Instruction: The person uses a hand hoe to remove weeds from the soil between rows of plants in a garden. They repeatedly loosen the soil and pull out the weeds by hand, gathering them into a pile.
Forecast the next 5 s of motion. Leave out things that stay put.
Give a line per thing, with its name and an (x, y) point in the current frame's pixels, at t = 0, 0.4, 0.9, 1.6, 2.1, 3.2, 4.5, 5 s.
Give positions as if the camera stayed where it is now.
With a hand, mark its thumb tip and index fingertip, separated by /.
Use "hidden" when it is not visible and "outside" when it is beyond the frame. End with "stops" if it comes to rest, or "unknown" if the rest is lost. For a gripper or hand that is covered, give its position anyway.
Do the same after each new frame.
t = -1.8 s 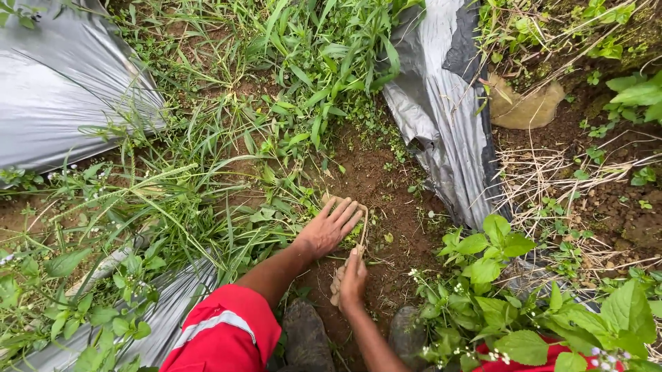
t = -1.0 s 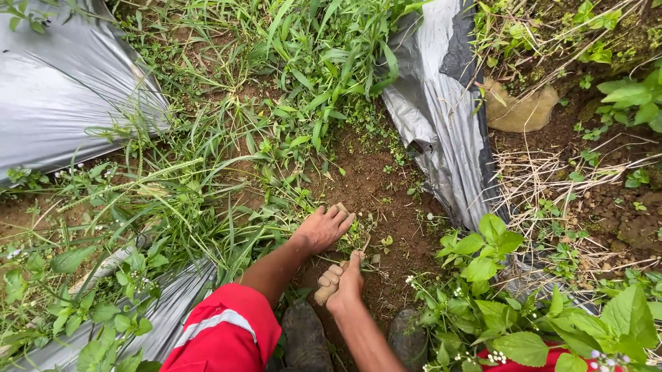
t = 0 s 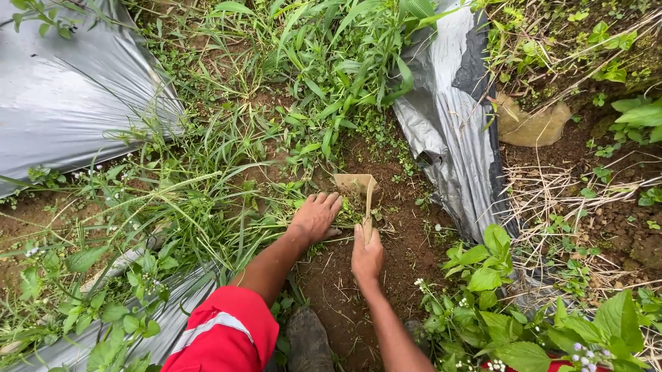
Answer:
small hand hoe: (368, 215) (368, 223) (384, 229) (390, 221) (431, 110) (382, 140) (380, 193) (382, 168)
left hand: (338, 236)/(340, 199) (344, 239)/(357, 202) (354, 231)/(362, 204) (365, 106)/(376, 85) (349, 112)/(349, 110) (333, 146)/(334, 149) (318, 179)/(319, 183) (317, 179)/(318, 185)
right hand: (358, 231)/(360, 235) (359, 238)/(362, 245) (369, 244)/(367, 250) (373, 234)/(371, 243) (381, 127)/(379, 135) (373, 161)/(370, 167) (370, 209)/(369, 219) (371, 192)/(370, 199)

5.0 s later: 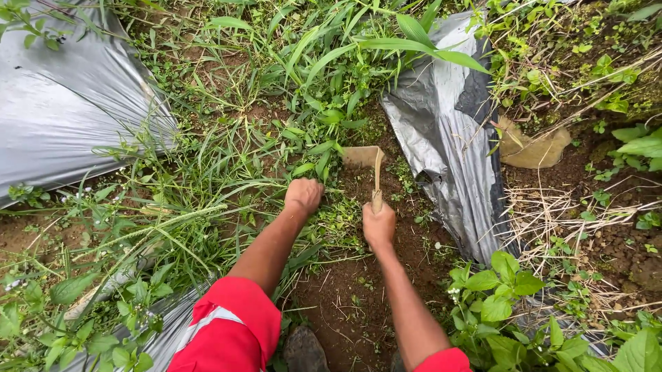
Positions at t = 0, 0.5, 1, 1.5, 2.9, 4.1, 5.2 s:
small hand hoe: (376, 186) (377, 170) (372, 215) (372, 222) (369, 207) (350, 143) (363, 133)
left hand: (311, 195)/(311, 201) (309, 197)/(310, 203) (310, 198)/(311, 202) (311, 199)/(311, 202) (312, 203)/(310, 209) (322, 160)/(317, 161) (313, 167)/(311, 168)
right hand: (366, 211)/(365, 218) (370, 193)/(369, 202) (357, 241)/(356, 248) (358, 242)/(358, 251) (360, 224)/(360, 233) (340, 163)/(344, 166) (350, 154)/(352, 157)

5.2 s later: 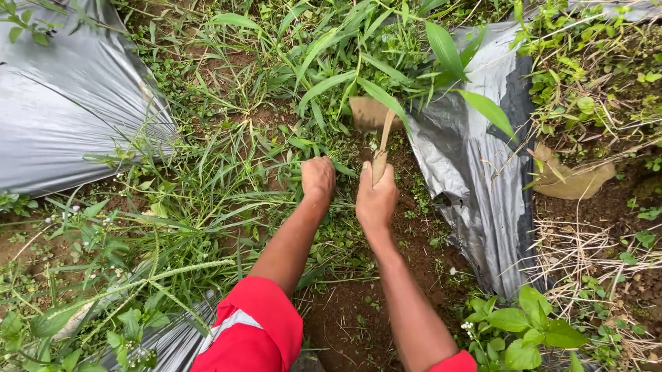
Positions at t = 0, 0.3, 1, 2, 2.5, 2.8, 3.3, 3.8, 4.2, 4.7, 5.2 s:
small hand hoe: (383, 146) (365, 147) (360, 166) (377, 100) (357, 177) (370, 146) (342, 147) (342, 148) (368, 77) (370, 202) (349, 128)
bunch of green weeds: (337, 238) (337, 238) (337, 238) (337, 238) (337, 238) (322, 203) (322, 198) (318, 189) (321, 189) (330, 209) (326, 213)
left hand: (323, 172)/(320, 172) (323, 170)/(320, 172) (321, 174)/(316, 175) (319, 179)/(318, 178) (318, 150)/(332, 123) (311, 164)/(310, 150) (316, 172)/(316, 156) (311, 173)/(309, 141) (321, 179)/(316, 170) (322, 195)/(314, 189) (315, 195)/(312, 191)
right hand: (368, 167)/(370, 170) (355, 164)/(358, 165) (347, 183)/(348, 189) (351, 127)/(355, 126) (344, 196)/(343, 200) (363, 170)/(361, 176) (334, 164)/(334, 168) (332, 176)/(334, 176) (356, 110)/(355, 112) (359, 220)/(360, 224) (338, 156)/(335, 162)

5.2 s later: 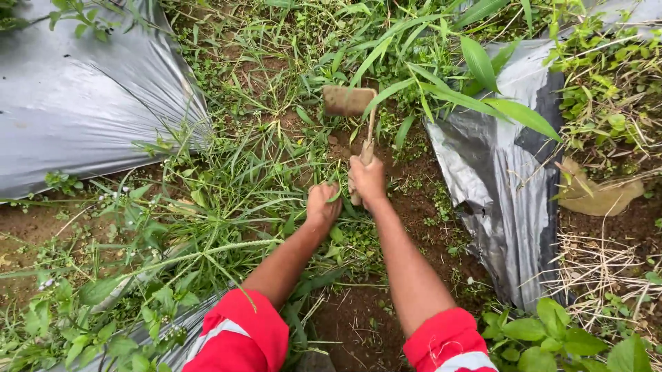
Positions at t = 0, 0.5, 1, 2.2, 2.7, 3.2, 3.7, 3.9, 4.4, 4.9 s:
small hand hoe: (369, 137) (375, 197) (344, 142) (388, 179) (389, 269) (388, 275) (413, 265) (415, 208) (371, 286) (401, 229)
bunch of green weeds: (339, 219) (336, 242) (333, 244) (335, 252) (341, 257) (337, 257) (332, 259) (336, 257) (327, 258) (335, 259)
left hand: (330, 200)/(327, 197) (343, 245)/(338, 246) (345, 246)/(340, 246) (376, 262)/(359, 234) (339, 268)/(359, 227) (330, 249)/(353, 236) (344, 269)/(357, 244) (339, 269)/(355, 241) (347, 289)/(369, 244) (348, 280)/(365, 249)
right hand: (356, 164)/(354, 169) (366, 221)/(366, 221) (343, 151)/(340, 162) (384, 192)/(377, 203) (385, 280)/(376, 294) (379, 289)/(370, 291) (402, 276)/(397, 280) (403, 223)/(394, 230) (366, 299)/(368, 303) (400, 239)/(393, 252)

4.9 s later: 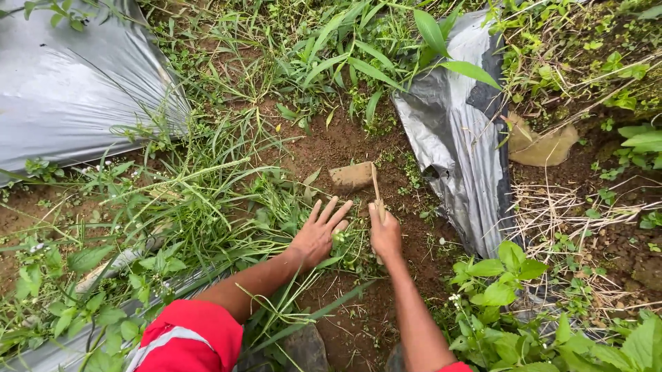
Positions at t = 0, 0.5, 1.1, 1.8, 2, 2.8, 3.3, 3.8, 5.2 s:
small hand hoe: (378, 199) (382, 228) (380, 221) (376, 204) (385, 175) (319, 203) (337, 265) (360, 201) (346, 308)
bunch of green weeds: (316, 229) (319, 239) (319, 245) (310, 182) (309, 145) (271, 252) (281, 271) (286, 244) outside
left hand: (331, 251)/(345, 221) (339, 253)/(343, 239) (328, 268)/(353, 246) (311, 187)/(346, 175) (305, 144)/(350, 134) (289, 259)/(306, 239) (300, 280)/(321, 262) (290, 237)/(314, 221) outside/(297, 298)
right hand: (377, 209)/(372, 222) (372, 242)/(372, 253) (378, 234)/(373, 248) (373, 208)/(369, 225) (379, 180)/(370, 195) (321, 208)/(322, 224) (335, 273)/(335, 290) (359, 213)/(356, 226) (352, 329)/outside

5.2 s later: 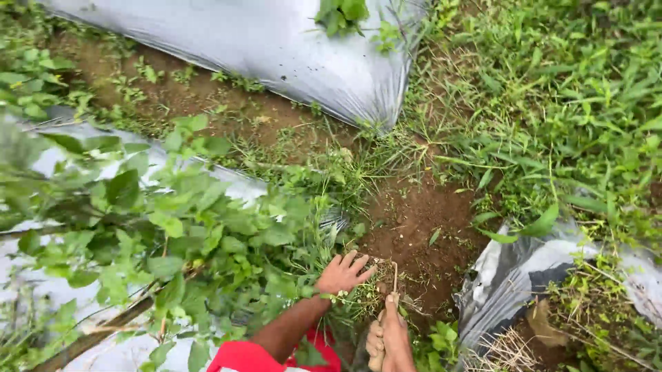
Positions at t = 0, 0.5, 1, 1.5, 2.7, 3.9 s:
small hand hoe: (394, 292) (339, 364) outside (267, 336) outside outside
bunch of green weeds: (336, 284) (284, 364) outside (239, 361) outside outside
left hand: (336, 289)/(374, 269) (302, 358)/(322, 321) outside/(303, 359) (283, 328)/(272, 275) outside outside
right hand: (390, 299)/(384, 325) outside outside (263, 347)/outside outside outside

